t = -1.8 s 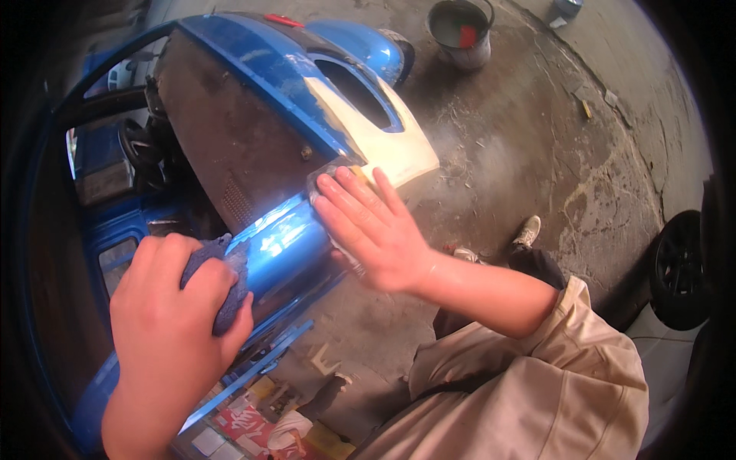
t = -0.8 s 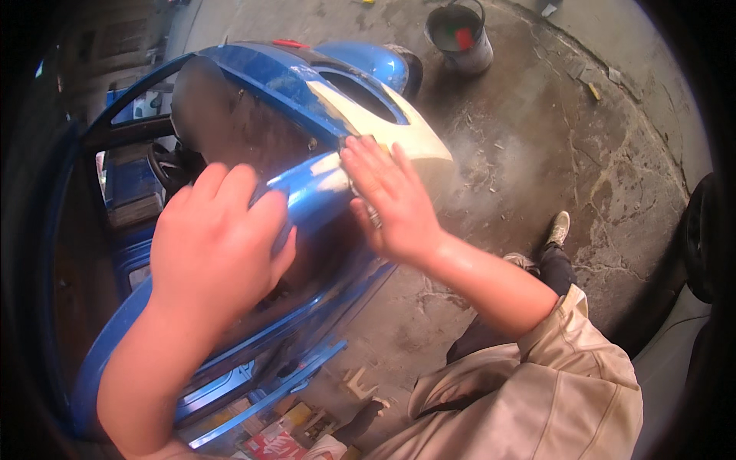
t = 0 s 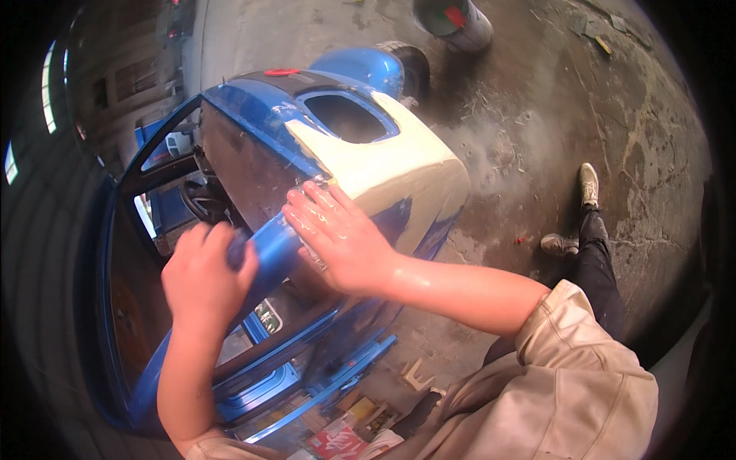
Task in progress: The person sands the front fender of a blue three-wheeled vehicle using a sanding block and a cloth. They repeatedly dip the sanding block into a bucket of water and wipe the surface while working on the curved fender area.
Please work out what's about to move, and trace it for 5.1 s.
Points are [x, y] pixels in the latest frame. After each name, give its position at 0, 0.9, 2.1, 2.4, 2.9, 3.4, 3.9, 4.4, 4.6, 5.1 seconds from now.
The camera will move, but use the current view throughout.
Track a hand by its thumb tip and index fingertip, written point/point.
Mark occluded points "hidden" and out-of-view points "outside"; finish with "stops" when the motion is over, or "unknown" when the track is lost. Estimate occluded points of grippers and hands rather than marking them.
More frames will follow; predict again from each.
dark blue cloth: [235, 250] [219, 275] [220, 272] [219, 270] [223, 271] [210, 274] [213, 270] stops
sanding block with gray sandpaper: [315, 216] [370, 173] [416, 161] [393, 164] [412, 160] [369, 175] [432, 157] [437, 153] [412, 165] [448, 154]
left hand: [247, 245]/[231, 238] [233, 278]/[214, 272] [233, 274]/[215, 268] [236, 273]/[215, 266] [237, 277]/[217, 270] [221, 276]/[203, 267] [229, 275]/[214, 265] [229, 272]/[213, 263] stops
right hand: [325, 243]/[304, 204] [367, 199]/[364, 161] [397, 182]/[399, 150] [384, 199]/[383, 162] [390, 186]/[394, 151] [380, 203]/[378, 166] [425, 179]/[426, 153] [428, 177]/[430, 152] [418, 188]/[418, 158] [434, 175]/[437, 150]

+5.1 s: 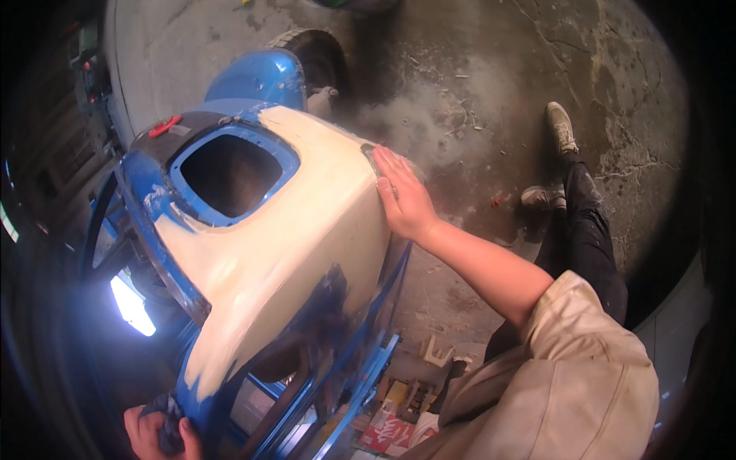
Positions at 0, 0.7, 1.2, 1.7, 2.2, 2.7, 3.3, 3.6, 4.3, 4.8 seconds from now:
dark blue cloth: [167, 422] [169, 419] [172, 417] [176, 412] [184, 407] [183, 411] [174, 411] stops
sanding block with gray sandpaper: [377, 164] [378, 166] [359, 180] [258, 284] [331, 204] [335, 202] [352, 179] [333, 202] [317, 216] [377, 165]
left hand: [181, 417]/[164, 415] [186, 418]/[166, 414] [186, 420]/[166, 419] [199, 414]/[172, 412] [209, 408]/[177, 404] [201, 410]/[172, 407] [195, 413]/[169, 410] stops
right hand: [366, 201]/[361, 164] [375, 192]/[369, 160] [363, 213]/[353, 176] [293, 314]/[255, 269] [320, 263]/[301, 217] [337, 236]/[317, 192] [362, 211]/[350, 177] [356, 226]/[342, 189] [346, 238]/[325, 199] [375, 198]/[366, 166]

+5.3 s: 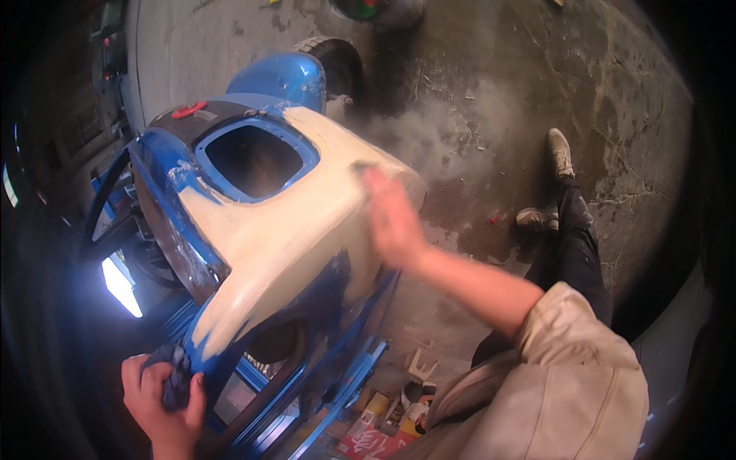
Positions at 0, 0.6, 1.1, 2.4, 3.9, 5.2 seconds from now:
dark blue cloth: [171, 374] [179, 370] [191, 358] [385, 170] [501, 120] [190, 409]
sanding block with gray sandpaper: [368, 179] [249, 269] [363, 189] [593, 144] hidden [554, 136]
left hand: [190, 383]/[165, 374] [197, 373]/[172, 367] [223, 360]/[192, 347] [422, 171]/[416, 166] [508, 109]/[493, 114] [197, 396]/[168, 404]
right hand: [362, 213]/[357, 175] [282, 323]/[257, 287] [376, 208]/[363, 182] [591, 136]/[585, 136] [526, 132]/[510, 131] [549, 141]/[534, 132]

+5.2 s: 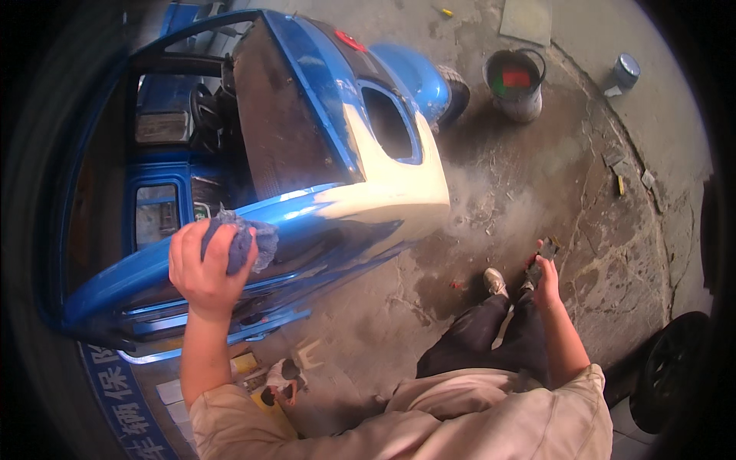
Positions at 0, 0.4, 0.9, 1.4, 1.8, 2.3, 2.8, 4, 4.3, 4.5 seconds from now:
dark blue cloth: [244, 242] [260, 223] [300, 224] [293, 223] [295, 217] [287, 218] [292, 208] [288, 221] stops
sanding block with gray sandpaper: [544, 258] [551, 245] [436, 218] [400, 205] [391, 205] [391, 200] [396, 202] [389, 194] [374, 198] [394, 197]
left hand: [252, 236]/[236, 225] [277, 233]/[264, 213] [292, 223]/[283, 224] [270, 234]/[277, 217] [273, 238]/[281, 216] [267, 246]/[276, 215] [270, 245]/[278, 214] [270, 243]/[275, 215] [272, 240]/[278, 213] [275, 240]/[280, 215]
right hand: [539, 258]/[534, 247] [547, 249]/[543, 237] [403, 236]/[444, 195] [364, 214]/[399, 185] [358, 217]/[379, 195] [359, 224]/[388, 191] [357, 224]/[391, 191] [354, 230]/[391, 188] [352, 235]/[382, 190] [356, 231]/[392, 186]

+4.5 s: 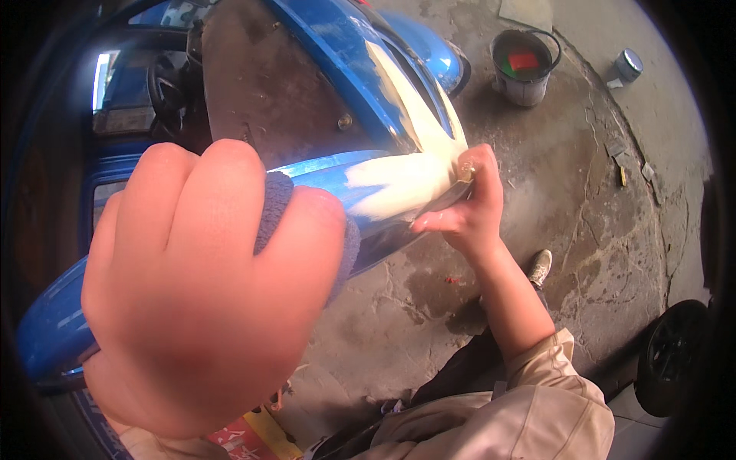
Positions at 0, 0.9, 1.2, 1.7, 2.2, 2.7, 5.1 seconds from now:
dark blue cloth: [293, 221] [287, 231] [277, 232] [284, 244] [271, 235] [294, 236] [403, 336]
sanding block with gray sandpaper: [454, 182] [457, 189] [465, 189] [466, 198] [460, 197] [472, 192] hidden
left hand: [262, 265]/[276, 215] [262, 274]/[270, 219] [259, 280]/[268, 220] [263, 282]/[272, 223] [267, 278]/[281, 215] [268, 269]/[293, 216] [419, 347]/[415, 336]

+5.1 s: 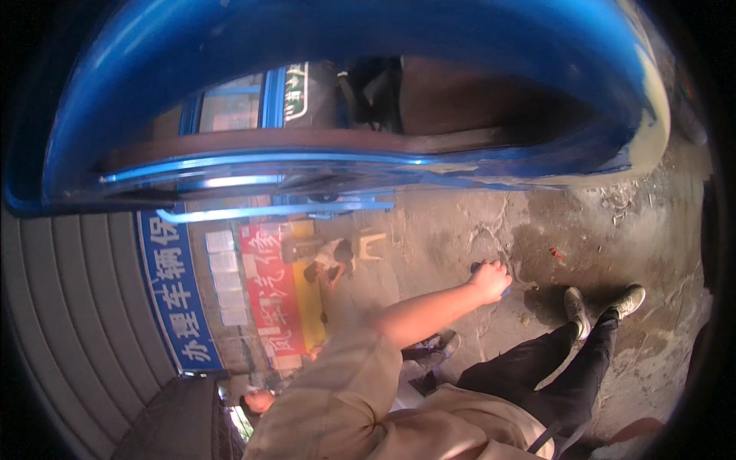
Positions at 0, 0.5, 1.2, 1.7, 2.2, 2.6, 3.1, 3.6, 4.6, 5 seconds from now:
dark blue cloth: [488, 277] [493, 283] [512, 276] [686, 287] hidden hidden hidden hidden hidden hidden
left hand: [495, 297]/[498, 284] [495, 304]/[499, 291] [513, 288]/[511, 275] [695, 292]/[692, 269] unknown

